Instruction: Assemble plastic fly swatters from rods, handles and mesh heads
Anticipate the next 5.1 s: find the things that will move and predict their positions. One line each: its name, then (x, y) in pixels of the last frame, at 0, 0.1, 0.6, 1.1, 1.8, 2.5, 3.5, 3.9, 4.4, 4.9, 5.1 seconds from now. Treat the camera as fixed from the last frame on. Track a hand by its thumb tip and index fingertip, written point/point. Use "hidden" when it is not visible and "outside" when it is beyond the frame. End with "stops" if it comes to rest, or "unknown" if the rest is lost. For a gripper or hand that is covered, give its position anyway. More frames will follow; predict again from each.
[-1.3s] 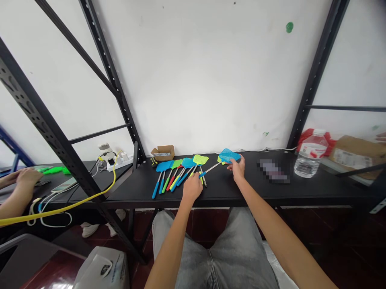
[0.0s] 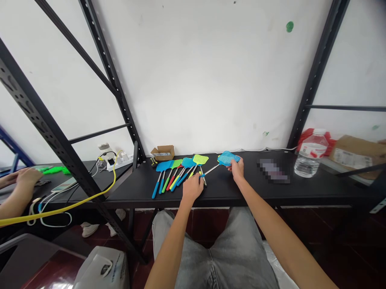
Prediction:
blue fly swatter: (218, 165) (218, 165) (217, 164) (217, 164) (218, 166) (217, 167) (217, 167) (217, 167) (206, 161) (197, 156) (193, 159)
left hand: (201, 178)/(201, 177) (203, 178)/(201, 178) (204, 178)/(200, 178) (204, 178)/(201, 178) (204, 178)/(202, 179) (205, 178)/(203, 179) (204, 179)/(202, 179) (203, 178)/(201, 178) (197, 180)/(200, 171) (193, 178)/(194, 170) (193, 179)/(192, 174)
right hand: (231, 162)/(234, 157) (231, 162)/(233, 157) (230, 162)/(232, 159) (228, 160)/(229, 159) (234, 158)/(233, 155) (234, 158)/(234, 155) (233, 160)/(232, 157) (231, 160)/(232, 156) (226, 161)/(225, 157) stops

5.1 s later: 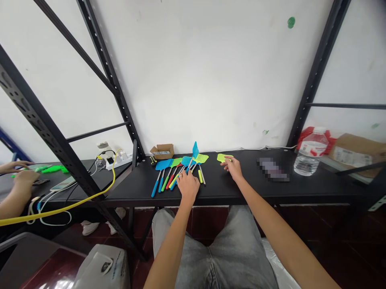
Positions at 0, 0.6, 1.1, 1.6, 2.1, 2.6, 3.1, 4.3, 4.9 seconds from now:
blue fly swatter: (193, 158) (195, 165) stops
thin metal rod: (203, 176) (203, 176) (203, 176) (209, 172) (208, 173) (208, 173) (210, 172) stops
left hand: (192, 177)/(191, 173) (195, 178)/(194, 174) (205, 181)/(207, 178) (203, 180)/(205, 172) (200, 179)/(205, 175) (199, 179)/(203, 174) stops
right hand: (225, 160)/(224, 157) (225, 160)/(223, 158) (225, 160)/(223, 158) (218, 167)/(215, 165) (213, 171)/(211, 171) (213, 170)/(213, 171) (215, 164)/(217, 170) (222, 166)/(218, 162) (218, 169)/(215, 162)

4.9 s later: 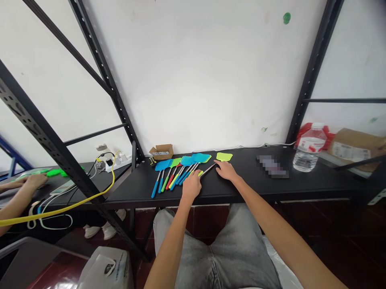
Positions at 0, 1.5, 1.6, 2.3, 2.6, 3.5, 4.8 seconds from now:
thin metal rod: (209, 169) (213, 162) (213, 162) (210, 165) (211, 166) (212, 171) (212, 167)
right hand: (217, 168)/(214, 161) (221, 159)/(220, 162) (221, 159)/(220, 162) (220, 161)/(220, 164) (221, 162)/(220, 165) (220, 163)/(221, 168) (224, 161)/(221, 159)

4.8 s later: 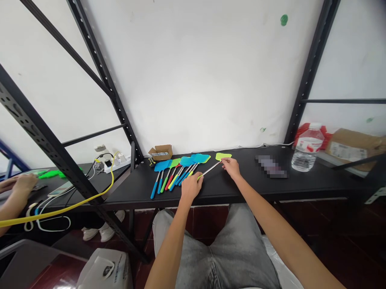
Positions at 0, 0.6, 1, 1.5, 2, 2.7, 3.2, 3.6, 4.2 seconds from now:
right hand: (224, 161)/(221, 160) (221, 162)/(218, 162) (220, 162)/(217, 163) (219, 163)/(215, 164) (216, 164)/(214, 164) (215, 163)/(216, 167) (215, 164)/(218, 171) (215, 164)/(218, 172) (216, 166)/(217, 159)

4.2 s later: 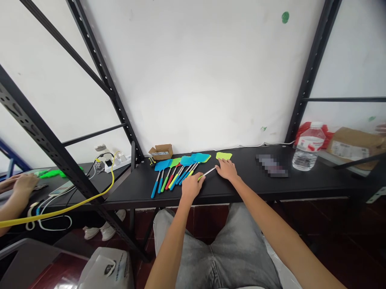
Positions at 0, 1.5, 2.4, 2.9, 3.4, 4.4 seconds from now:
yellow-green mesh head: (224, 156) (218, 175) (215, 170) (214, 168) (216, 167) (224, 163)
right hand: (217, 165)/(218, 159) (215, 178)/(212, 163) (212, 169)/(219, 160) (209, 176)/(217, 159) (211, 173)/(220, 158) (224, 159)/(230, 156)

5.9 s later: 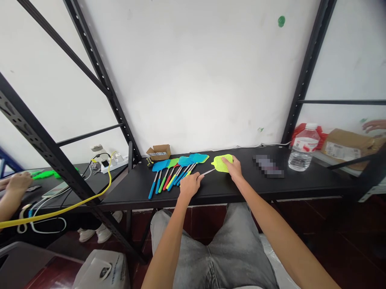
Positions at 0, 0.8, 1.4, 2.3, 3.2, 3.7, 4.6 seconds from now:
yellow-green mesh head: (223, 163) (227, 166) (227, 166) (223, 168) (207, 154) (192, 158) (189, 158)
yellow-green handle: (197, 178) (194, 180) (194, 180) (197, 181) (182, 171) (175, 174) hidden
thin metal rod: (208, 172) (208, 172) (209, 172) (208, 175) (194, 163) (184, 165) (182, 168)
left hand: (203, 175)/(199, 180) (202, 176)/(199, 181) (204, 176)/(199, 181) (205, 178)/(203, 180) (190, 167)/(189, 168) (184, 168)/(182, 171) unknown
right hand: (223, 158)/(225, 157) (226, 161)/(227, 157) (226, 161)/(226, 158) (221, 164)/(221, 163) (223, 162)/(221, 160) (223, 162)/(221, 161) (222, 164)/(220, 163)

